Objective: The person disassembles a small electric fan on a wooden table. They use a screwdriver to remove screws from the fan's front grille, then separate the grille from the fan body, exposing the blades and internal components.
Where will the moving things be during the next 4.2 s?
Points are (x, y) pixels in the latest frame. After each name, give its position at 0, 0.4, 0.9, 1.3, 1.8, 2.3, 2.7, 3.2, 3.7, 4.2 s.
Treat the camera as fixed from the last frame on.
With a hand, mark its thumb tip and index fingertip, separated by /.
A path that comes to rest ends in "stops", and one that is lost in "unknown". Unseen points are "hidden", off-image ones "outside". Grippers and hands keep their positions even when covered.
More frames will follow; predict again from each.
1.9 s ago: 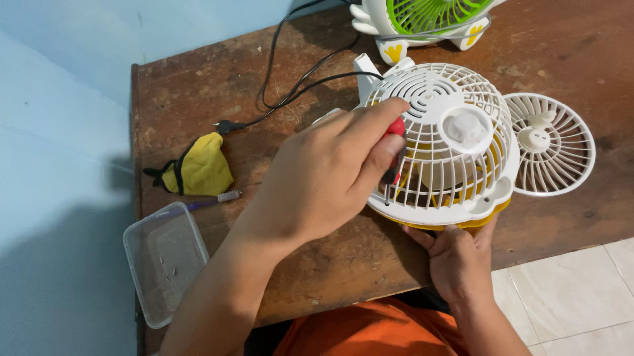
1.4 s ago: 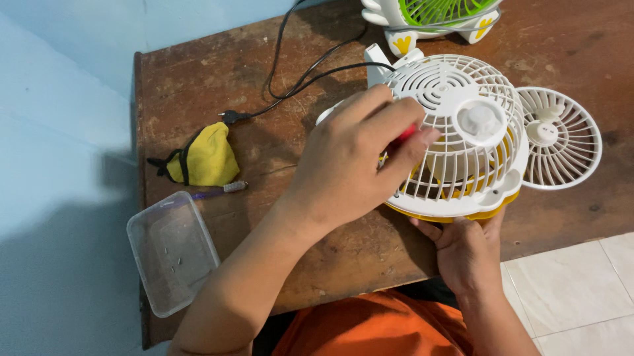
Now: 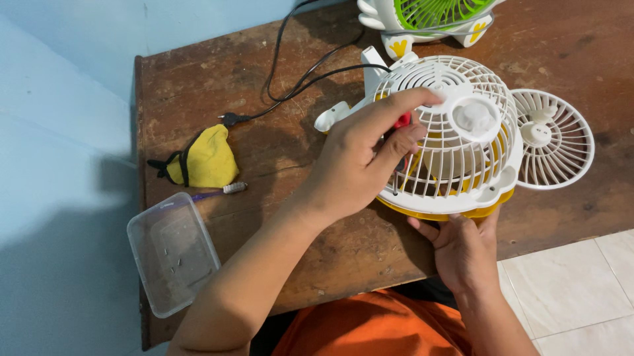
red and black screwdriver: (400, 148) (387, 153) (400, 155) (391, 143) (388, 133) (404, 201) (407, 222) (424, 218) (434, 215) (451, 227)
white fan body with rear cage: (443, 133) (439, 135) (443, 131) (441, 128) (442, 129) (442, 129) (442, 130) (450, 122) (450, 116) (455, 122)
yellow fan front frame: (446, 160) (442, 161) (445, 159) (444, 157) (444, 158) (443, 158) (445, 158) (454, 153) (459, 148) (466, 157)
left hand: (428, 133)/(435, 105) (407, 145)/(388, 119) (412, 156)/(427, 125) (427, 147)/(419, 114) (404, 149)/(396, 114) (416, 218)/(411, 197) (413, 212)/(420, 193) (439, 200)/(441, 186) (442, 197)/(448, 178) (460, 209)/(459, 193)
right hand: (452, 210)/(479, 171) (451, 210)/(476, 173) (453, 205)/(479, 171) (454, 205)/(480, 171) (454, 204)/(479, 171) (458, 207)/(484, 173) (456, 208)/(484, 173) (484, 206)/(535, 177) (471, 202)/(454, 177) (482, 209)/(467, 184)

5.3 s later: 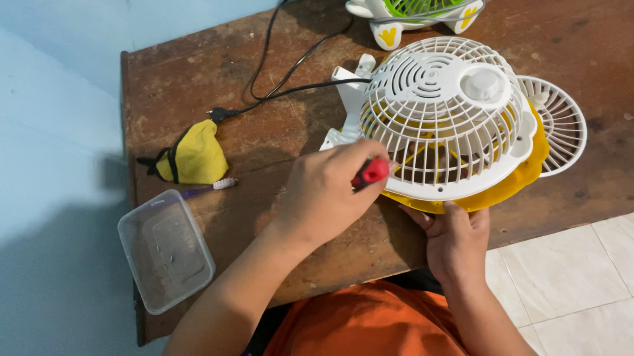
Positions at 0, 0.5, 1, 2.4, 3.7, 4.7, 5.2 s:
red and black screwdriver: (371, 174) (390, 208) (392, 185) (399, 201) (334, 154) (332, 169) (325, 167)
white fan body with rear cage: (441, 117) (437, 115) (439, 118) (422, 117) stops
yellow fan front frame: (456, 151) (454, 152) (453, 153) (436, 154) stops
left hand: (387, 174)/(378, 164) (401, 203)/(408, 188) (415, 192)/(406, 189) (415, 197)/(430, 182) (352, 168)/(341, 115) (325, 161)/(346, 129) (318, 161)/(337, 132)
right hand: (448, 200)/(456, 168) (451, 197)/(455, 171) (451, 198)/(456, 173) (443, 190)/(443, 165) stops

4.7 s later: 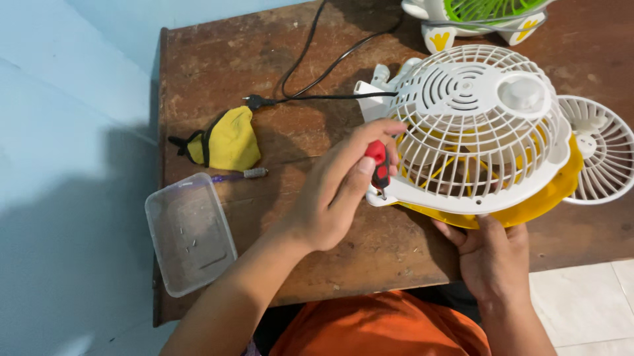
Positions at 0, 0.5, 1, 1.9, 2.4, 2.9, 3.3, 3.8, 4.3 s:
red and black screwdriver: (379, 170) (374, 167) (372, 167) (373, 167) (375, 171) (360, 170) (374, 172) (334, 153) (347, 162)
left hand: (374, 160)/(400, 129) (369, 160)/(390, 131) (379, 154)/(388, 136) (393, 172)/(372, 150) (392, 183)/(397, 141) (384, 174)/(364, 148) (370, 178)/(379, 158) (313, 142)/(328, 123) (350, 159)/(339, 132)

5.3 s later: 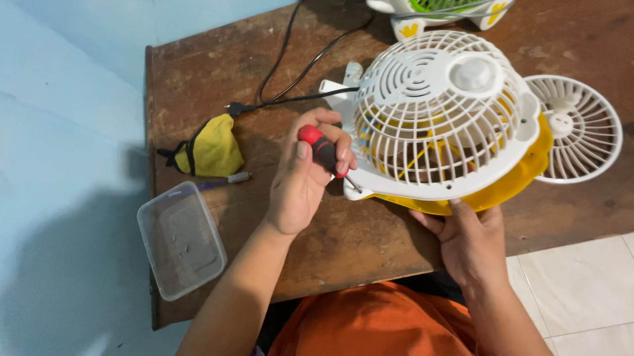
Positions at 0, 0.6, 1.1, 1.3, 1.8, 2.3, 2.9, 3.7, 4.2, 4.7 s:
red and black screwdriver: (330, 159) (339, 159) (339, 156) (343, 159) (321, 154) (390, 213) (423, 215) (414, 221) (316, 150) (318, 155)
left hand: (301, 149)/(329, 122) (322, 147)/(339, 132) (310, 139)/(346, 124) (344, 164)/(333, 141) (326, 162)/(314, 134) (410, 211)/(418, 191) (425, 203)/(432, 184) (425, 209)/(433, 191) (315, 147)/(303, 116) (334, 168)/(314, 130)

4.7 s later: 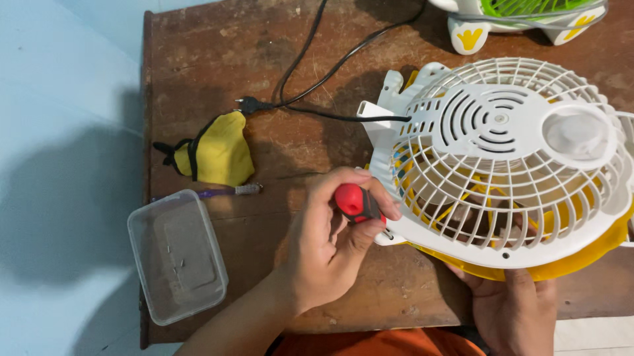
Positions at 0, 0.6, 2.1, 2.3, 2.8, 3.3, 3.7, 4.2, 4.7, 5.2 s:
red and black screwdriver: (367, 210) (411, 251) (383, 251) (405, 260) (388, 237) (335, 176) (340, 172) (333, 191) (336, 199) (310, 231)
white fan body with rear cage: (500, 158) (499, 156) (500, 152) (496, 150) (499, 153) (500, 156) (506, 159) (501, 158) (501, 161) (504, 171)
yellow fan front frame: (507, 203) (501, 199) (494, 191) (491, 191) (494, 191) (502, 194) (513, 199) (502, 197) (505, 193) (494, 190)
left hand: (384, 229)/(364, 177) (414, 260)/(405, 228) (399, 230)/(370, 188) (363, 250)/(385, 204) (377, 246)/(374, 193) (345, 167)/(329, 130) (357, 174)/(340, 117) (348, 187)/(326, 135) (334, 207)/(329, 186) (438, 278)/(442, 260)
right hand: (514, 254)/(514, 216) (514, 248)/(506, 216) (517, 251)/(515, 217) (516, 251)/(512, 218) (517, 253)/(514, 219) (517, 252)/(516, 217) (522, 252)/(518, 216) (519, 252)/(515, 217) (517, 254)/(512, 220) (502, 257)/(505, 225)

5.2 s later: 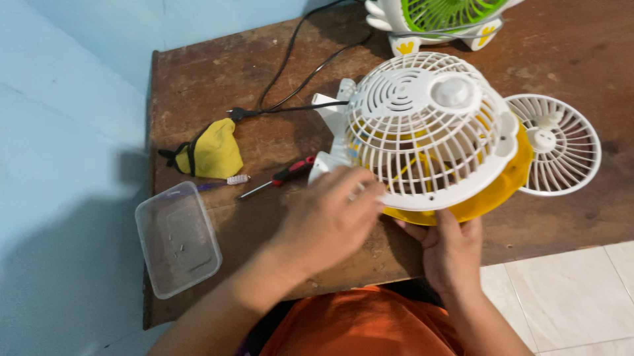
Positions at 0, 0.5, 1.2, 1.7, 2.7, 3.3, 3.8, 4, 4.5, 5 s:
white fan body with rear cage: (424, 129) (413, 125) (352, 81) (334, 72) (299, 42) (297, 45) (286, 40) (294, 33) stops
yellow fan front frame: (440, 163) (432, 158) (399, 151) (385, 163) (385, 163) (385, 163) (385, 163) (385, 163) (388, 167) (403, 158)
left hand: (381, 208)/(382, 193) (398, 207)/(409, 185) (314, 171)/(316, 144) (292, 158)/(294, 133) (227, 87)/(221, 63) (226, 65)/(220, 35) (226, 64)/(202, 31) (218, 65)/(184, 29) (326, 219)/(339, 196) (357, 214)/(371, 204)
right hand: (440, 203)/(442, 180) (423, 204)/(431, 181) (412, 212)/(389, 196) (406, 229)/(396, 240) (396, 36)/outside (375, 31)/outside (391, 59)/(386, 18) (393, 87)/(383, 52) (433, 167)/(422, 142) (515, 188)/(519, 165)

